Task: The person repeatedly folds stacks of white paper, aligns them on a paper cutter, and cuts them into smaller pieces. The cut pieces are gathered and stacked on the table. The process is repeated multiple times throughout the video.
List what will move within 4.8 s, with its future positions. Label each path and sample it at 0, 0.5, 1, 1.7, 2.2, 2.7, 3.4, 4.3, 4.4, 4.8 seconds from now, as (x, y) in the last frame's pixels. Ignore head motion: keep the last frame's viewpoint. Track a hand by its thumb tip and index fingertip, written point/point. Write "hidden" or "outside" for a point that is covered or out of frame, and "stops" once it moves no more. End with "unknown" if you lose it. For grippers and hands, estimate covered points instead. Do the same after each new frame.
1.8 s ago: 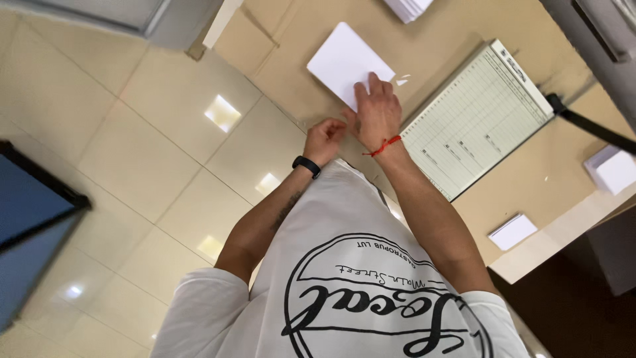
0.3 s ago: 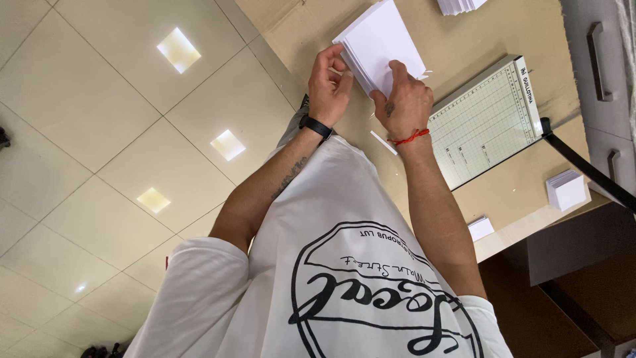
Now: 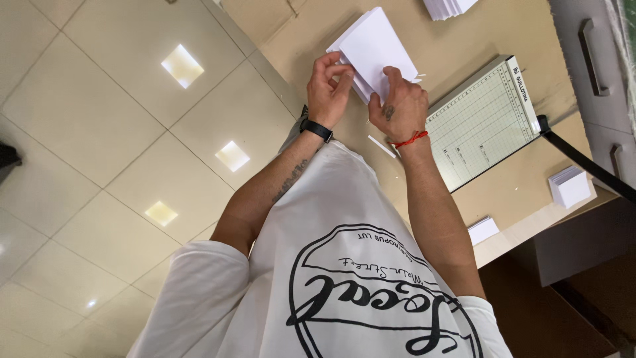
white paper sheets: (376, 53) (385, 60) (446, 158) (437, 171) (437, 170) (468, 172) (504, 157) (505, 156) (511, 157) (508, 160)
left hand: (350, 72)/(339, 56) (358, 69)/(357, 73) (415, 133)/(422, 128) (426, 147)/(417, 146) (425, 150)/(422, 153) (448, 134)/(456, 131) (483, 154)/(501, 144) (484, 154)/(499, 144) (490, 156)/(506, 147) (487, 157)/(507, 151)
right hand: (375, 96)/(386, 72) (417, 101)/(437, 100) (458, 182)/(462, 179) (446, 187)/(447, 186) (454, 187)/(453, 185) (480, 182)/(479, 182) (511, 166)/(506, 169) (504, 171)/(498, 181) (492, 176)/(482, 177) (520, 197)/(519, 198)

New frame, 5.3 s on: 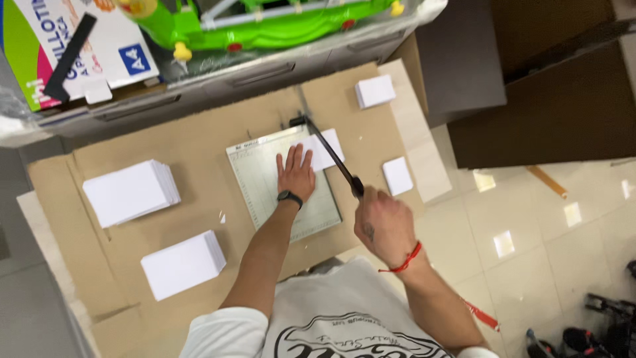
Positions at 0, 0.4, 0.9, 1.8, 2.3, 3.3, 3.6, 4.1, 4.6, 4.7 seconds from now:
black paper cutter blade arm: (348, 175) (344, 196) (335, 196) (341, 189) (345, 97) stops
white paper sheets: (318, 151) (320, 148) (303, 153) (306, 152) (301, 156) (307, 160) (307, 162) (304, 157) (316, 159) (329, 157)
left hand: (312, 167)/(311, 148) (318, 162)/(314, 145) (315, 164)/(312, 148) (312, 165)/(309, 149) (312, 166)/(308, 150) (311, 170)/(304, 151) (310, 170)/(297, 152) (315, 167)/(309, 150) (319, 174)/(319, 157) (317, 172)/(313, 152)
right hand: (363, 207)/(369, 205) (356, 218)/(356, 238) (346, 223)/(345, 244) (357, 215)/(353, 241) (353, 111)/(321, 123) (321, 170)/(322, 175) (319, 172)/(323, 178) (323, 171)/(324, 179) (325, 171)/(326, 173) (338, 170)/(339, 172)

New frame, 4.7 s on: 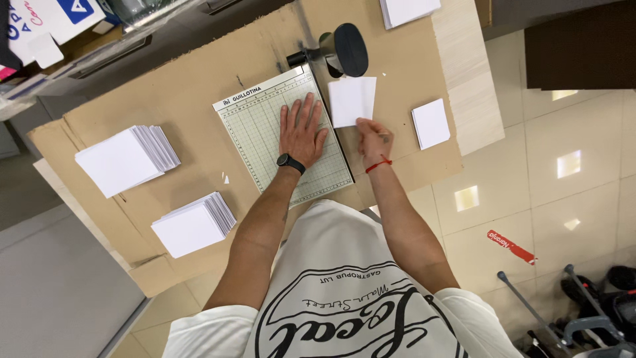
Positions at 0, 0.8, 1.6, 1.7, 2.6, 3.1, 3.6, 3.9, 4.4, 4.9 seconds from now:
white paper sheets: hidden (189, 226) (189, 226) (183, 228) (188, 218) (281, 182) (309, 167) (312, 167) (313, 177) (315, 175)
left hand: (328, 127)/(322, 100) (333, 166)/(327, 146) (219, 250)/(207, 250) (214, 254)/(200, 252) (200, 236)/(207, 234) (262, 188)/(246, 175) (287, 168)/(292, 158) (290, 169)/(295, 171) (294, 178)/(298, 183) (295, 177)/(300, 180)
right hand: (357, 119)/(358, 120) (333, 160)/(334, 161) (228, 230)/(206, 223) (222, 232)/(209, 228) (207, 229)/(203, 214) (313, 175)/(311, 172) (326, 165)/(321, 160) (330, 161)/(331, 159) (333, 168)/(336, 166) (335, 165)/(338, 165)

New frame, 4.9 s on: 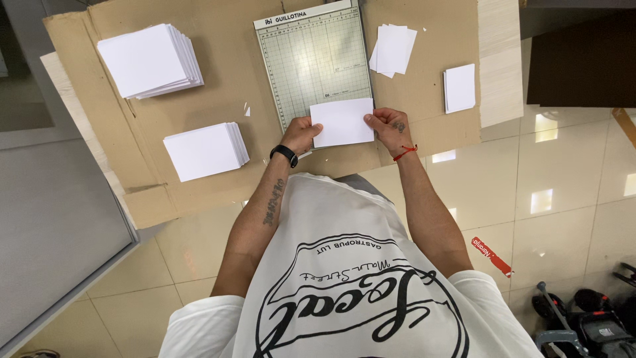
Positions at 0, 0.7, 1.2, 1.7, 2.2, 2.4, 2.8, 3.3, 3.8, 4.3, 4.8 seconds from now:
black paper cutter blade arm: outside outside outside outside outside outside outside outside (390, 109) (380, 107) (373, 114)
white paper sheets: (342, 122) (363, 61) (367, 45) (366, 44) (366, 45) (367, 45) (368, 44) (367, 43) (369, 43) (369, 42) (348, 44)
left hand: (320, 124)/(323, 129) (324, 74)/(331, 66) (352, 63)/(350, 37) (352, 63)/(350, 38) (353, 63)/(351, 38) (354, 63)/(352, 39) (358, 62)/(359, 38) stops
right hand: (366, 113)/(367, 114) (387, 65)/(387, 67) (384, 51)/(388, 54) (383, 48)/(383, 52) (384, 49)/(385, 53) (385, 49)/(387, 53) (393, 76)/(392, 84) outside (391, 139)/(401, 157) (388, 135)/(386, 167) (382, 142)/(375, 160)

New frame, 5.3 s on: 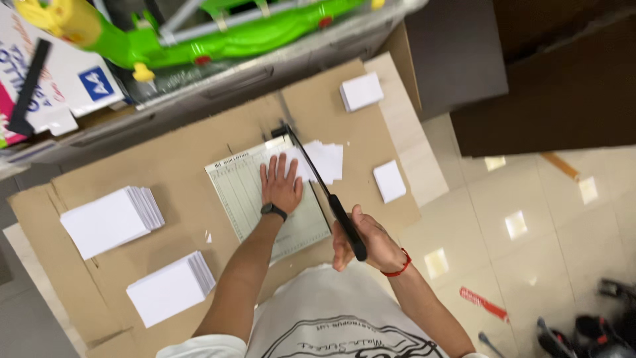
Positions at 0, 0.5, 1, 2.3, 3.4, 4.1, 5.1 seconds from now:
black paper cutter blade arm: (330, 197) (298, 128) stops
white paper sheets: (291, 166) (292, 168) (312, 168) hidden hidden hidden hidden
bunch of cut white paper pieces: (325, 161) (325, 161) (322, 163) (356, 235) (299, 249) (294, 254) (291, 247)
left hand: (301, 176)/(297, 158) (302, 176)/(298, 158) (317, 182)/(315, 161) (351, 239)/(357, 222) (311, 241)/(324, 228) (311, 250)/(317, 221) (300, 246)/(315, 225)
right hand: (356, 207)/(333, 240) (324, 153)/(312, 163) (325, 180)/(324, 180) (362, 242)/(361, 237) (290, 301)/(286, 233) (298, 277)/(285, 228) (296, 266)/(313, 218)

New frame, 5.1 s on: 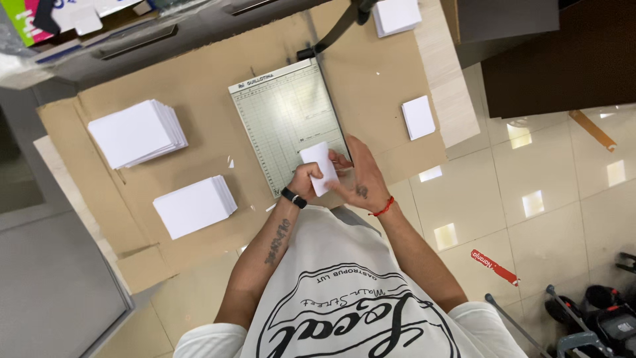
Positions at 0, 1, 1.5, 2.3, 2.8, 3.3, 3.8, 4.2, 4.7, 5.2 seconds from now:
bunch of cut white paper pieces: (319, 168) (415, 131) (414, 122) stops
white paper sheets: hidden hidden hidden (202, 199) (202, 199) (198, 198) (200, 196) (199, 197) (197, 199) (211, 188)
left hand: (329, 168)/(344, 150) (385, 161)/(377, 141) (371, 173)/(370, 159) (266, 206)/(265, 204) (216, 233)/(198, 233) (205, 236)/(179, 234) (203, 238)/(177, 238) (196, 241)/(175, 236) (189, 234)/(187, 231) (202, 217)/(207, 218)
right hand: (324, 184)/(345, 136) (424, 131)/(426, 128) (422, 121)/(426, 119) (254, 202)/(259, 193) (227, 219)/(209, 210) (218, 216)/(201, 206) (223, 217)/(200, 200) (226, 219)/(198, 201) (220, 217)/(202, 202) (238, 194)/(245, 180)

